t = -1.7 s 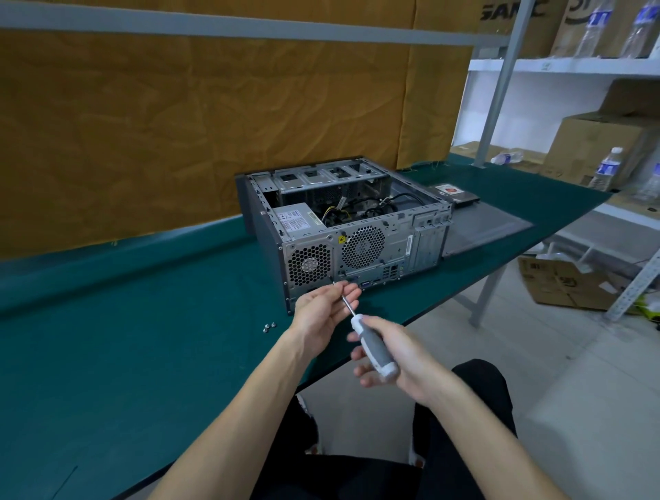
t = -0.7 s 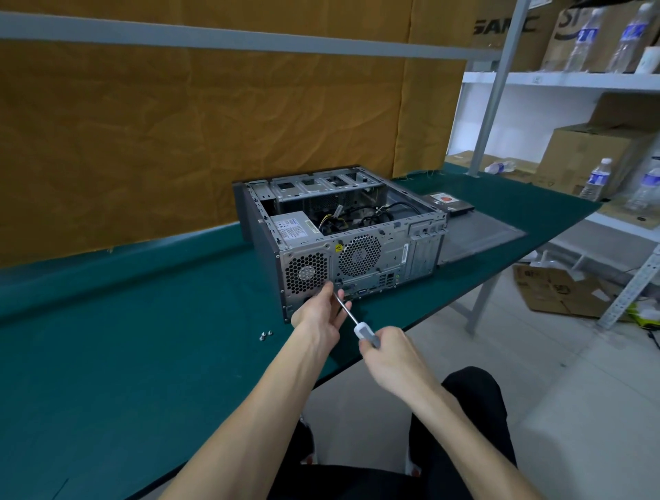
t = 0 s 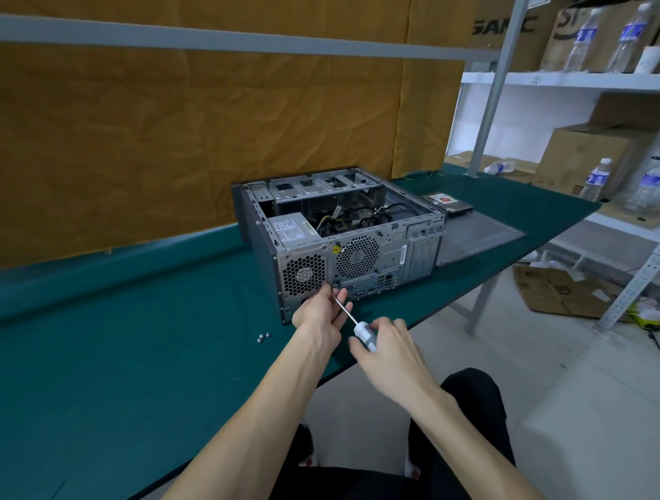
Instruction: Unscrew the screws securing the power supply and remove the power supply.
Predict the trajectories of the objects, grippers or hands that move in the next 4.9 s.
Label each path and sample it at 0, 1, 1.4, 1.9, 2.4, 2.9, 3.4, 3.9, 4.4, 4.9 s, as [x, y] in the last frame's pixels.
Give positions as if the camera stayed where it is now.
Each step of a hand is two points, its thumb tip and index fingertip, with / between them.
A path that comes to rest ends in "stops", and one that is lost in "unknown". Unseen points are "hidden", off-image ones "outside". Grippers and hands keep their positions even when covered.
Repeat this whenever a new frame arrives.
grey and white screwdriver: [362, 329] [339, 346] [320, 329] [325, 325] [329, 323] [323, 315] [247, 299] [245, 296] [259, 319] [232, 301]
bunch of small silver screws: [263, 337] [263, 337] [261, 339] [266, 333] [257, 325] [246, 316] [236, 307] [225, 322] [197, 336] [220, 331]
left hand: [332, 286]/[336, 290] [252, 342]/[258, 338] [249, 346]/[256, 337] [264, 339]/[267, 332] [261, 335]/[269, 334] [252, 321]/[254, 321] [240, 305]/[254, 305] [224, 313]/[222, 312] [208, 324]/[217, 302] [227, 314]/[244, 297]
right hand: [355, 335]/[370, 336] [339, 352]/[340, 346] [322, 333]/[326, 323] [327, 332]/[331, 322] [330, 330]/[335, 325] [320, 327]/[330, 337] [236, 310]/[243, 319] [237, 313]/[237, 316] [267, 326]/[274, 337] [222, 320]/[227, 329]

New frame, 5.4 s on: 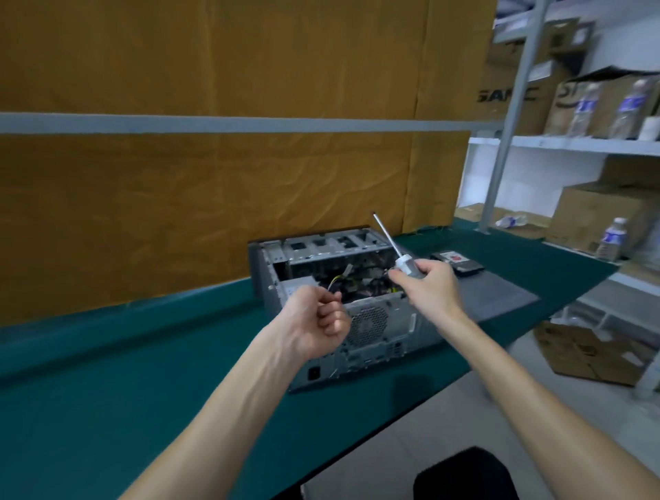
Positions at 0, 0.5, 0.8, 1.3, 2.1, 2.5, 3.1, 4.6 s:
grey and white screwdriver: [403, 261] [449, 249] [442, 257] [431, 265] [438, 265] [438, 266] [438, 265] [431, 279]
left hand: [336, 308]/[331, 299] [403, 247]/[416, 241] [402, 239]/[413, 234] [409, 242]/[413, 246] [406, 251]/[408, 254] [406, 253]/[410, 256] [406, 247]/[408, 253] [340, 258]/[350, 252]
right hand: [390, 271]/[402, 287] [440, 257]/[444, 265] [433, 267]/[441, 271] [426, 273]/[433, 278] [432, 273]/[437, 279] [432, 273]/[437, 280] [432, 273]/[436, 280] [379, 265]/[381, 250]

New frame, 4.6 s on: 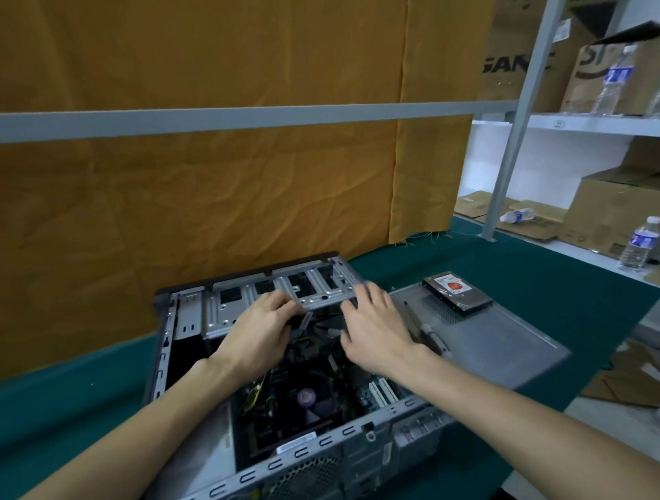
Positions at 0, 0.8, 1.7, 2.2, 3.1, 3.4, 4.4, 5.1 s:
black SATA power cable: [315, 320] [320, 323] [313, 252] [293, 265] [280, 278] stops
left hand: [285, 323]/[302, 311] [295, 350]/[300, 351] [315, 304]/[306, 308] [298, 279]/[303, 301] [277, 275]/[265, 300] stops
right hand: [344, 328]/[349, 302] [332, 323]/[329, 322] [307, 218]/[311, 217] [304, 226]/[309, 239] [303, 354]/[315, 350] [303, 354]/[313, 348] [301, 348]/[311, 347] [307, 347]/[311, 345]

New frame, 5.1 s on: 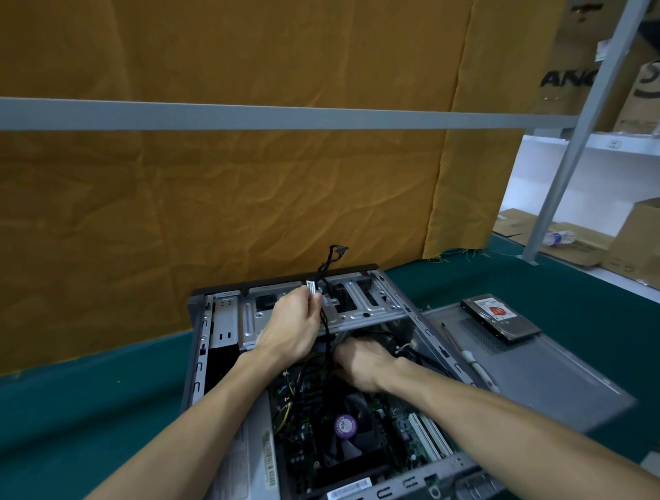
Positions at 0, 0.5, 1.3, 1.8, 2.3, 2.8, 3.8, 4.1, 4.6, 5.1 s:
black SATA power cable: [322, 289] [323, 288] [323, 289] [321, 291] [313, 292] [347, 283] [328, 252] [380, 292] [361, 283] [336, 286]
left hand: [319, 289]/[309, 313] [321, 290]/[311, 313] [321, 291]/[310, 315] [318, 291]/[307, 314] [308, 275]/[314, 300] [342, 274]/[342, 297] [289, 202]/[322, 217] [408, 257]/[392, 285] [359, 252]/[380, 275] [340, 250]/[335, 276]
right hand: [341, 365]/[344, 363] [344, 364]/[348, 363] [346, 362]/[347, 361] [340, 368]/[339, 362] [342, 371]/[350, 371] [352, 282]/[354, 288] [393, 309]/[382, 306] [405, 270]/[393, 272] [381, 290]/[373, 280] [356, 348]/[349, 312]

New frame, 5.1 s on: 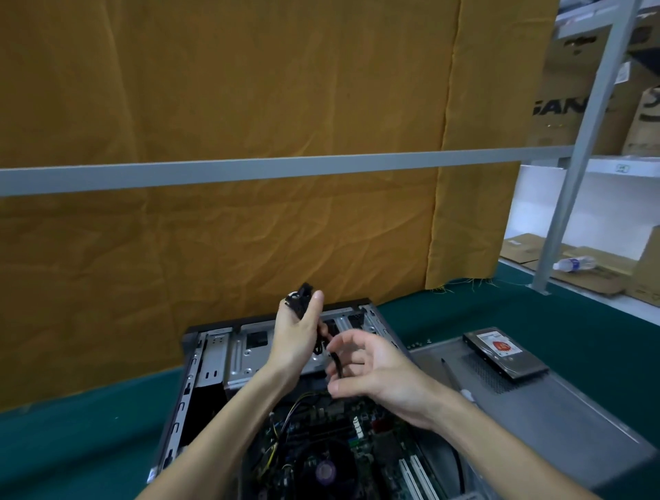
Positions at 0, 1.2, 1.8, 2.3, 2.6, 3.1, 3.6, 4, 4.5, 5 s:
black SATA power cable: [315, 325] [343, 345] [345, 351] [359, 358] [347, 353] [422, 317] [490, 338] [494, 334] [492, 337] [483, 347]
left hand: [320, 289]/[316, 315] [358, 316]/[359, 320] [357, 316]/[339, 370] [373, 318]/[365, 341] [352, 330]/[341, 356] [383, 310]/[387, 323] [380, 348]/[369, 334] stops
right hand: [330, 389]/[327, 351] [338, 318]/[331, 363] [337, 359]/[353, 377] [360, 373]/[364, 385] [359, 380]/[352, 359] [418, 329]/[428, 344] [497, 350]/[506, 344] [491, 343]/[511, 341] [491, 350]/[505, 332] [492, 366]/[504, 340]

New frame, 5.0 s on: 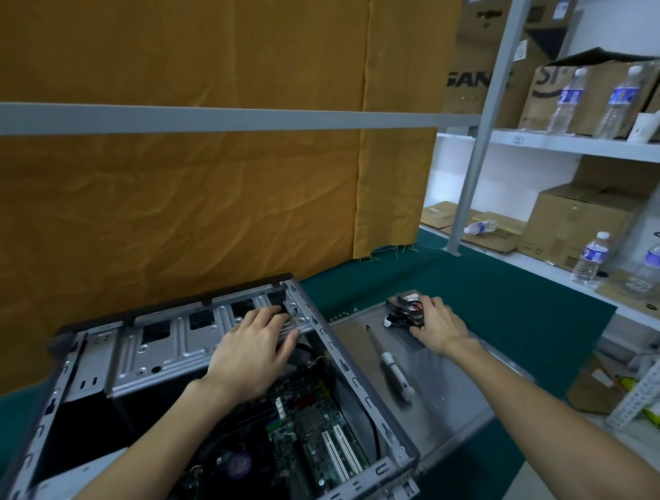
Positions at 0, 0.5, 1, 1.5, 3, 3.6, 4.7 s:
black SATA power cable: [403, 310] [400, 304] [413, 306] stops
left hand: [298, 329]/[290, 316] [297, 329]/[289, 314] [298, 327]/[290, 315] [267, 347]/[270, 319] [218, 362]/[243, 336] stops
right hand: [410, 327]/[421, 302] [403, 310]/[412, 305] [414, 316]/[425, 306] [362, 298]/[361, 297] [246, 385]/[248, 374] [245, 388]/[253, 372] [246, 392]/[252, 377]

